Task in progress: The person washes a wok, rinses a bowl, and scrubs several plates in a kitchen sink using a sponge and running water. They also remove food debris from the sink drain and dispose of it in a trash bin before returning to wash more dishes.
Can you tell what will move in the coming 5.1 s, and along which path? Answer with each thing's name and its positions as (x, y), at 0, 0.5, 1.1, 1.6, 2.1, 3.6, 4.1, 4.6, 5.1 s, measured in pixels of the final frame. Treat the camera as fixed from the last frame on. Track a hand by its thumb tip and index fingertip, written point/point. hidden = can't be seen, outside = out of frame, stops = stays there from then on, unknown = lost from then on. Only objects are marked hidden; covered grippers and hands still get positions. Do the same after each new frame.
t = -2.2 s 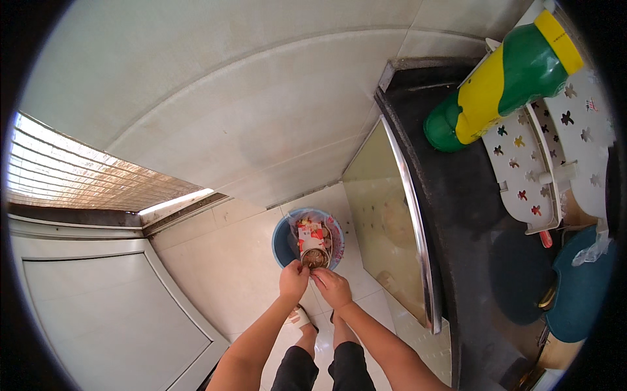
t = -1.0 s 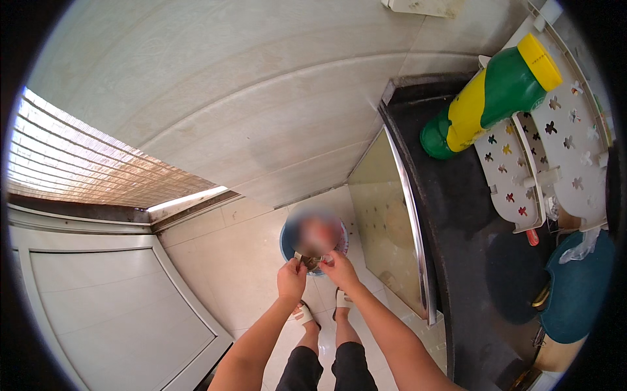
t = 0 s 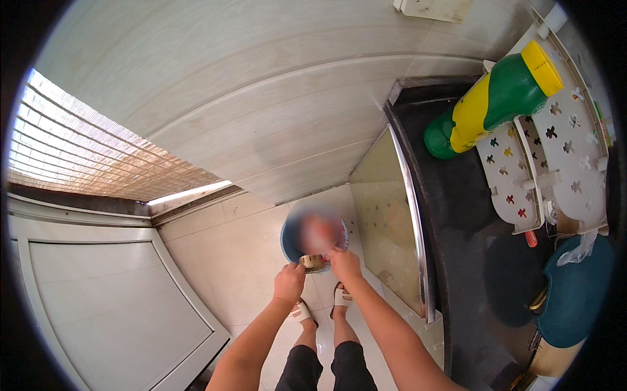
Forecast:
metal sink drain strainer: (312, 262) (313, 264) (317, 264) (315, 259) (314, 260) (323, 240) (325, 240) (325, 238) (317, 235)
left hand: (303, 271)/(300, 272) (303, 267)/(299, 271) (308, 265)/(304, 267) (313, 264)/(309, 268) (311, 265)/(307, 267) (317, 252)/(314, 255) (324, 254)/(320, 258) (320, 252)/(317, 254) (311, 248)/(309, 251)
right hand: (330, 256)/(331, 252) (327, 253)/(333, 249) (324, 261)/(325, 251) (320, 265)/(321, 261) (317, 264)/(321, 261) (326, 253)/(332, 249) (325, 247)/(332, 247) (324, 252)/(328, 246) (323, 255)/(327, 246)

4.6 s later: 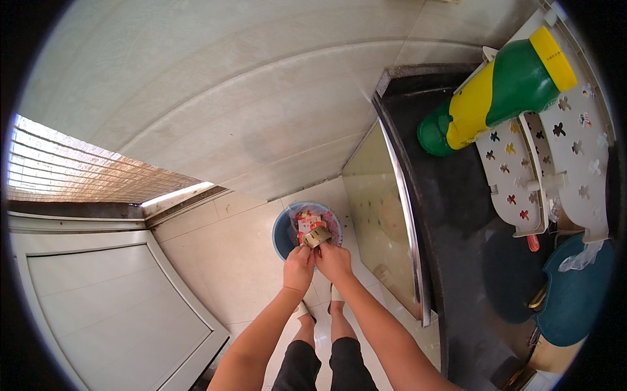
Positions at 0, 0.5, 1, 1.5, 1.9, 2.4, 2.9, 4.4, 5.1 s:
metal sink drain strainer: (316, 237) (309, 234) (305, 239) (315, 242) (308, 242) (309, 249) (300, 237) outside outside
left hand: (312, 252)/(309, 254) (303, 248)/(301, 251) (294, 251)/(293, 250) (302, 254)/(302, 252) (292, 252)/(294, 248) (293, 258)/(296, 254) (291, 247)/(288, 251) (388, 379)/(381, 379) outside
right hand: (316, 251)/(320, 245) (316, 254)/(320, 245) (322, 250)/(322, 242) (319, 248)/(326, 229) (326, 242)/(326, 235) (325, 240)/(324, 235) (323, 243)/(326, 241) outside outside

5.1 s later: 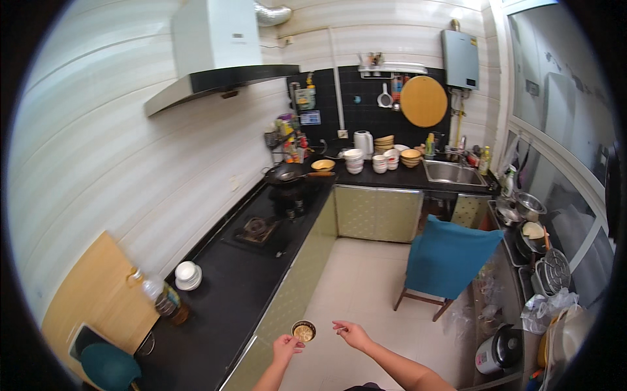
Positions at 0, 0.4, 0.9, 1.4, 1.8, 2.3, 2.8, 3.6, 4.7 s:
metal sink drain strainer: (304, 331) (342, 278) (371, 213) (388, 183) (417, 171) (446, 176) (452, 196) stops
dark gray cleaning cloth: hidden hidden (492, 186) (492, 186) (492, 186) (492, 186) (492, 186) (492, 186) (430, 179)
left hand: (297, 337)/(296, 340) (334, 280)/(334, 283) (365, 215)/(363, 217) (386, 183)/(384, 185) (414, 171)/(412, 174) (427, 171)/(427, 173) (437, 186)/(436, 187) (444, 174)/(444, 174) (421, 170)/(422, 170)
right hand: (339, 331)/(333, 323) (365, 284)/(362, 276) (378, 217)/(380, 215) (393, 186)/(395, 187) (421, 176)/(423, 178) (450, 179)/(451, 181) (455, 197)/(456, 199) (479, 179)/(482, 177) (432, 185)/(430, 180)

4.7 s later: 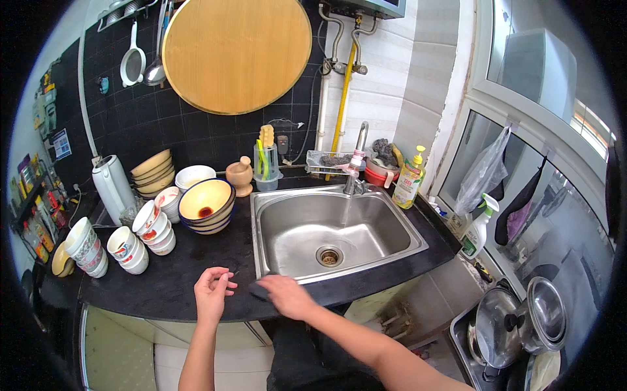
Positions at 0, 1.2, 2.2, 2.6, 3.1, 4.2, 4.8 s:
dark gray cleaning cloth: (263, 290) (265, 292) (252, 254) (204, 251) (192, 289) (234, 248) (346, 265)
left hand: (227, 274)/(228, 270) (201, 274)/(201, 269) (194, 278)/(194, 274) (172, 290)/(171, 286) (157, 301)/(156, 297) (186, 285)/(185, 279) (253, 264)/(255, 259)
right hand: (275, 294)/(267, 279) (248, 306)/(243, 284) (258, 268)/(259, 245) (198, 268)/(195, 247) (193, 313)/(177, 300) (222, 268)/(218, 250) (343, 279)/(336, 261)

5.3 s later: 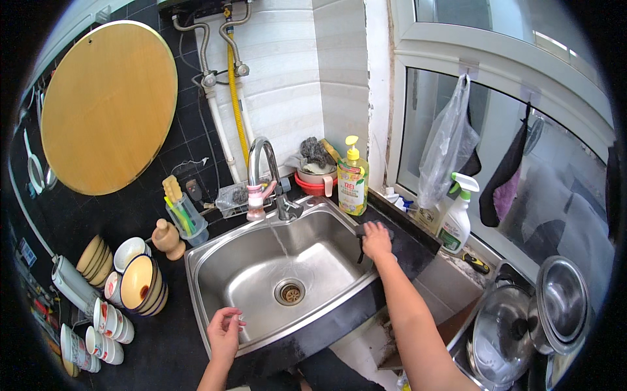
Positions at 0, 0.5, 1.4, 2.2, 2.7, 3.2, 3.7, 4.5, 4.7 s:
dark gray cleaning cloth: (371, 234) (340, 210) (393, 250) stops
yellow bowl with blue rim: (138, 282) (138, 282) (138, 282) (146, 283) (184, 274) (247, 293) (252, 301) (258, 302) (252, 301)
stack of blue-rimmed yellow bowls: (157, 297) (157, 297) (157, 297) (170, 302) (215, 295) (264, 314) (269, 323) stops
pink sponge: hidden hidden hidden hidden (247, 192) (247, 192) (260, 192) (263, 181) (268, 186)
left hand: (237, 317)/(237, 312) (278, 278)/(280, 274) (233, 306)/(230, 298) (151, 304)/(153, 300) (178, 303)/(186, 295) (238, 311)/(240, 306) (243, 319)/(245, 311) (242, 313)/(227, 314) (237, 316)/(221, 308)
right hand: (364, 238)/(366, 224) (337, 227)/(331, 221) (337, 237)/(340, 231) (288, 228)/(284, 233) (280, 234)/(277, 238) (280, 212)/(281, 202) (271, 202)/(273, 195) (279, 162)/(278, 169) (284, 162)/(279, 172)

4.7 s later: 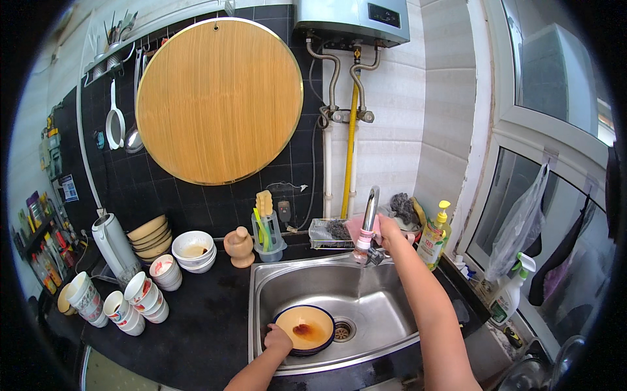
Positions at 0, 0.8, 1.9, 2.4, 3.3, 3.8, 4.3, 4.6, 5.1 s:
yellow bowl with blue rim: (304, 327) (299, 325) (299, 325) (299, 325) (299, 325) (300, 322) (298, 311) (296, 312) (299, 301)
stack of blue-rimmed yellow bowls: (308, 352) hidden hidden hidden (305, 353) (314, 343) (305, 333) (303, 333) (309, 322)
pink sponge: (360, 228) (385, 287) (419, 235) (433, 218) (350, 312) stops
left hand: (281, 336)/(267, 323) (357, 311)/(354, 308) (415, 229)/(414, 226) (429, 217)/(428, 210) (332, 314)/(321, 304) (298, 347)/(300, 344) (287, 325)/(279, 324) (282, 324)/(279, 326) (285, 313)/(280, 307)
right hand: (379, 210)/(370, 217) (381, 272)/(380, 268) (446, 220)/(442, 200) (443, 217)/(440, 202) (357, 303)/(358, 297) (361, 305)/(364, 302) (360, 306)/(364, 303) (360, 307)/(363, 303) (355, 311)/(360, 301)

